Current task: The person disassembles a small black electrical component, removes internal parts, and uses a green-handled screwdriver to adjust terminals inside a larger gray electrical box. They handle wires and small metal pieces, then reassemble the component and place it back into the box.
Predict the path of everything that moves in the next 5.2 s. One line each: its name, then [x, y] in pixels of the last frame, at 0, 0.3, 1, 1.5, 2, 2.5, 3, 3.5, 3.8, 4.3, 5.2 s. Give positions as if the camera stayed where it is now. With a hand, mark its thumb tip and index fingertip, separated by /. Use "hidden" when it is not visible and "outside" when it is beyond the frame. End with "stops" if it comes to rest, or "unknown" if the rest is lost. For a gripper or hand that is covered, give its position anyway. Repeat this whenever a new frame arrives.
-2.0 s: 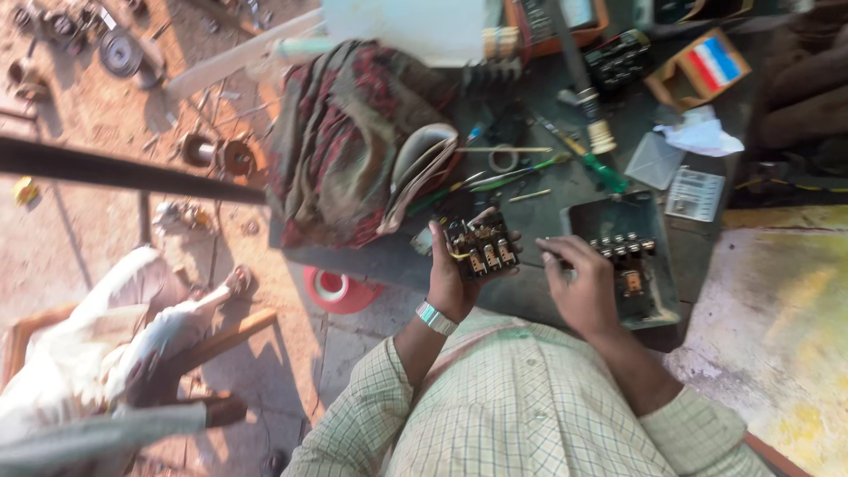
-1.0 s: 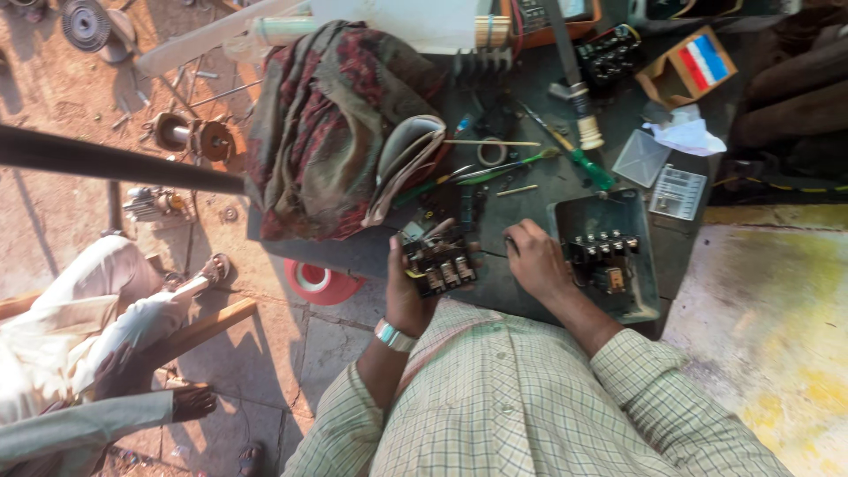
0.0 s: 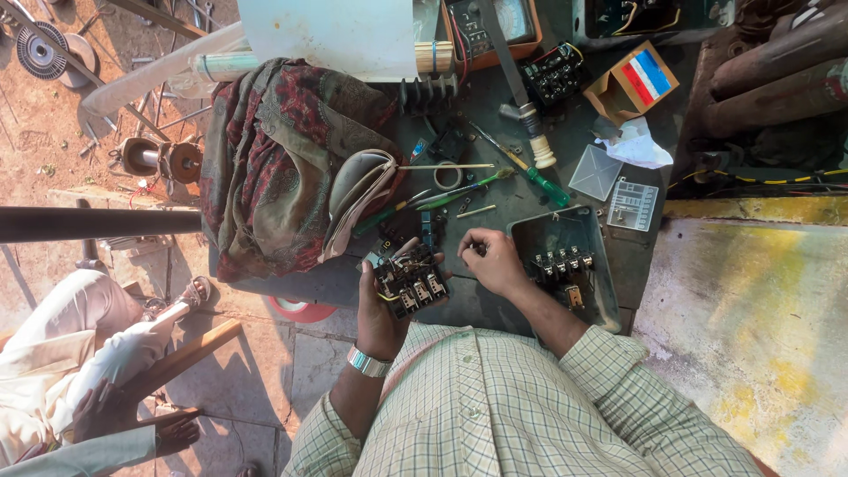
black contactor block with yellow wire: [411, 281] [405, 252] [360, 271] [351, 304] [354, 319] [365, 310] [433, 223] [442, 159] [442, 171] [439, 192] [451, 183]
black contactor block with yellow wire: [555, 74] [555, 74] [555, 74] [555, 74] [555, 74] [555, 74] [555, 74] [558, 68] [587, 74] [639, 102] [638, 99]
left hand: [361, 259]/[416, 239] [359, 230]/[412, 212] [308, 256]/[365, 230] [297, 290]/[355, 259] [297, 305]/[361, 274] [305, 295]/[375, 266] [383, 197]/[443, 185] [397, 132]/[449, 132] [395, 146]/[448, 144] [394, 165]/[449, 160] [406, 156]/[457, 153]
right hand: [465, 250]/[461, 251] [466, 230]/[460, 240] [443, 241]/[440, 235] [424, 266]/[422, 259] [422, 274]/[423, 267] [433, 267]/[436, 258] [555, 160]/[552, 146] [559, 31]/outside [581, 12]/outside [705, 46]/[634, 62] [714, 43]/[631, 61]

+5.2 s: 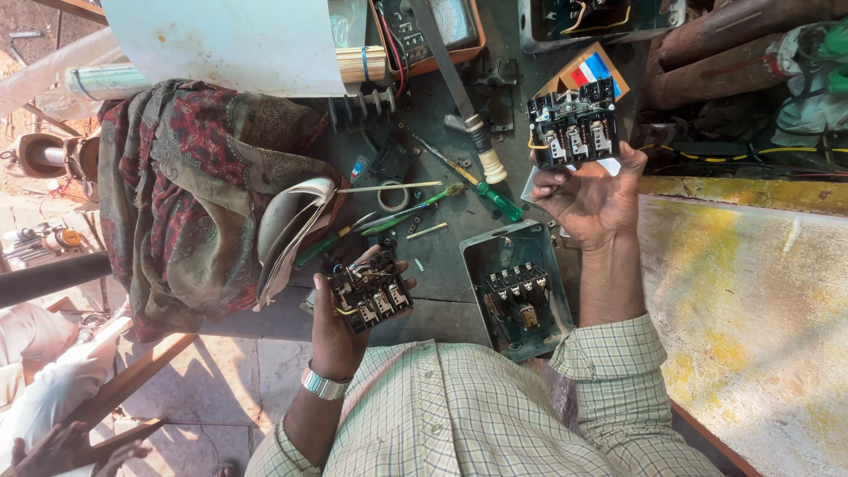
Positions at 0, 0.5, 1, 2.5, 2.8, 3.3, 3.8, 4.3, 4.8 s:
black contactor block with yellow wire: [368, 291] [382, 278] [378, 284] [371, 282] [396, 287] [417, 292] [446, 306] [428, 294] [422, 293]
black contactor block with yellow wire: [574, 125] [576, 118] [577, 111] [506, 76] [495, 93] stops
small cardboard box with red, white and blue label: [588, 70] [588, 70] [588, 70] [588, 70] [588, 70] [723, 85] [462, 160] [454, 157] [454, 157]
left hand: [313, 275]/[376, 246] [328, 259]/[389, 233] [307, 261]/[394, 235] [287, 265]/[385, 240] [317, 268]/[405, 243] [343, 275]/[425, 248] [377, 286]/[453, 262] [354, 281]/[433, 251] [349, 282]/[426, 250]
right hand: [634, 143]/[555, 138] [652, 128]/[563, 124] [628, 124]/[551, 130] [496, 83]/[536, 67] [573, 92]/[608, 53] [758, 79]/[810, 59] [506, 179]/[556, 119] [608, 59]/[609, 52] [584, 70]/[585, 57]

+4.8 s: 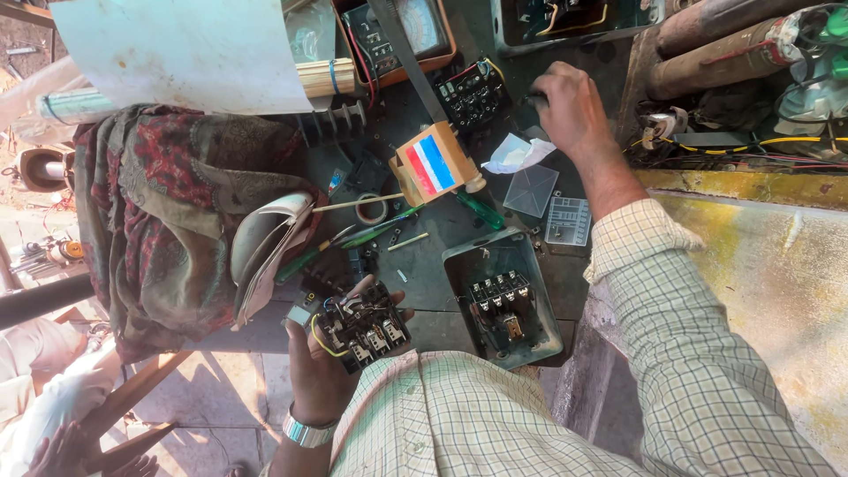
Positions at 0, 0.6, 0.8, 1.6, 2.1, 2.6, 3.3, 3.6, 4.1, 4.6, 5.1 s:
black contactor block with yellow wire: [360, 326] [342, 357] [337, 362] [356, 346] [316, 357] [263, 415] outside outside outside outside outside
left hand: [282, 322]/[370, 281] [259, 359]/[349, 308] [257, 365]/[347, 311] [276, 345]/[365, 297] [224, 366]/[323, 302] [186, 421]/[262, 364] outside/[205, 460] outside/[170, 471] outside/[79, 472] outside outside
right hand: [528, 94]/[528, 82] [517, 111]/[522, 99] [529, 99]/[527, 86] [548, 126]/[551, 116] [522, 99]/[517, 87] [376, 385]/[362, 377] [304, 420]/[306, 411] [292, 424]/[289, 415] [233, 441]/[216, 415] outside/[190, 436] outside

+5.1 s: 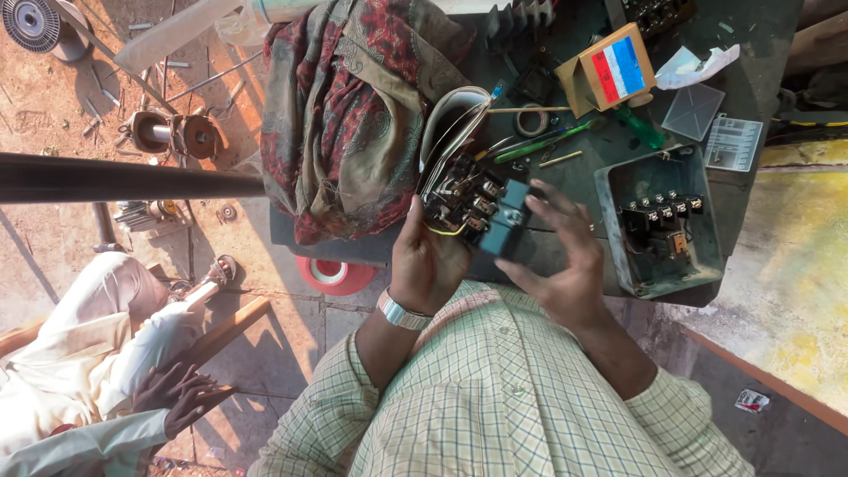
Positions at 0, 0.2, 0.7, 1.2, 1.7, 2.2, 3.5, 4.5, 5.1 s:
black contactor block with yellow wire: [474, 205] [470, 212] [455, 238] [495, 250] [577, 225] [588, 249] [632, 301] [648, 308] [661, 311]
left hand: [414, 197]/[459, 179] [421, 210]/[464, 189] [404, 238]/[452, 218] [488, 298]/[485, 235] [571, 264]/[549, 215] [564, 272]/[567, 234] [603, 319]/[602, 278] [618, 322]/[619, 286] [636, 333]/[628, 288]
right hand: [502, 266]/[532, 203] [481, 271]/[511, 211] [451, 293]/[500, 226] [537, 270]/[539, 214] [625, 246]/[608, 220] [673, 201]/[665, 193] [721, 305]/[717, 292] [728, 322]/[714, 316] [740, 322]/[728, 308]

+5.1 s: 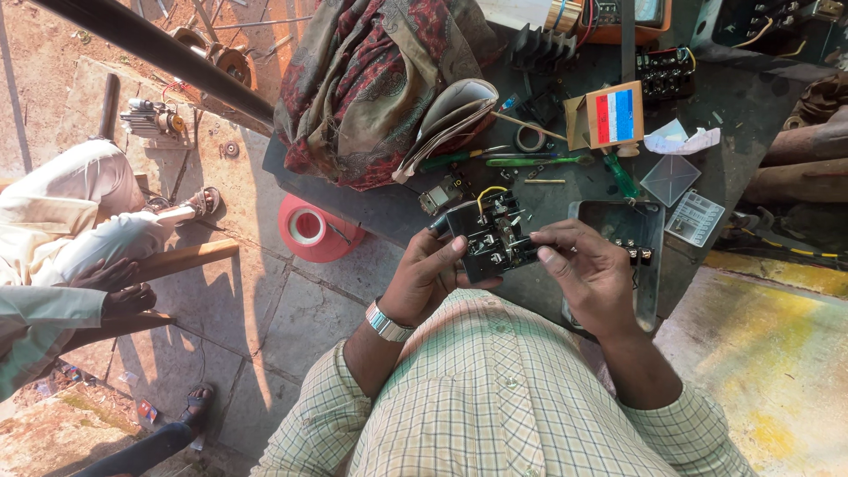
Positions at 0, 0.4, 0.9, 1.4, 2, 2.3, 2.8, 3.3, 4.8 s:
black contactor block with yellow wire: [490, 236] [493, 234] [500, 249] [486, 247] [485, 228] [491, 224] [488, 217] [451, 202] [485, 228]
left hand: [459, 240]/[476, 217] [462, 241]/[477, 210] [471, 256]/[485, 219] [458, 255]/[472, 216] [461, 245]/[466, 197] [470, 244]/[471, 196] [468, 236]/[469, 191] [433, 221]/[432, 176] [457, 224]/[472, 193]
right hand: [543, 255]/[537, 241] [553, 252]/[554, 229] [546, 251]/[540, 228] [538, 256]/[537, 229] [521, 295]/[511, 252] [529, 294]/[510, 255] [532, 289]/[509, 246] [572, 226]/[576, 222] [510, 262]/[496, 199]

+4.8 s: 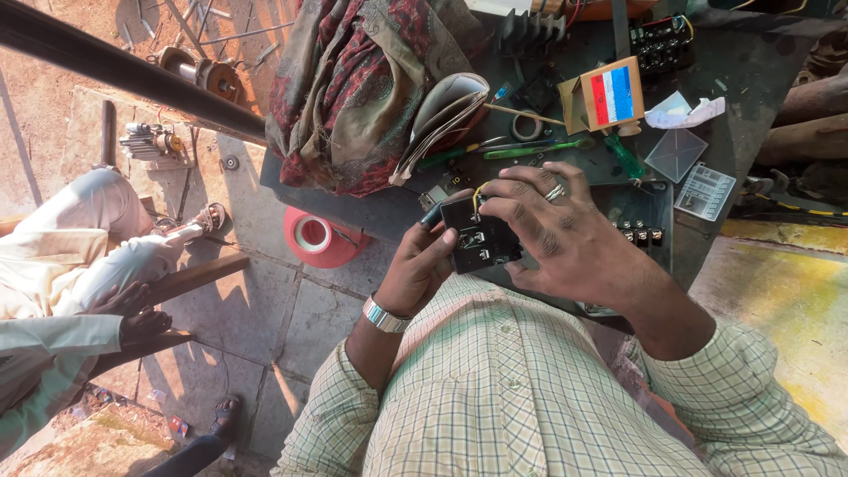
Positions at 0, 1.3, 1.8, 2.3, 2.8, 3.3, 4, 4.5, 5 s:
black contactor block with yellow wire: [481, 232] [467, 222] [472, 217] [464, 221] [458, 224] [464, 233] [512, 258] [512, 267] [450, 228]
small metal screw: [519, 205] [519, 205] [500, 241] hidden hidden hidden hidden hidden hidden
left hand: [451, 231]/[466, 196] [445, 235]/[444, 199] [450, 228]/[450, 198] [445, 229]/[450, 204] [437, 233]/[442, 213] [444, 244]/[446, 216] [496, 267]/[498, 227] [493, 271]/[497, 229] [432, 238]/[432, 202]
right hand: [508, 265]/[487, 205] [531, 203]/[533, 196] [504, 250]/[508, 241] [503, 257]/[492, 245] [537, 220]/[533, 211] [531, 216]/[531, 212] [532, 225]/[522, 215] [520, 230]/[518, 213] [507, 224]/[514, 216]

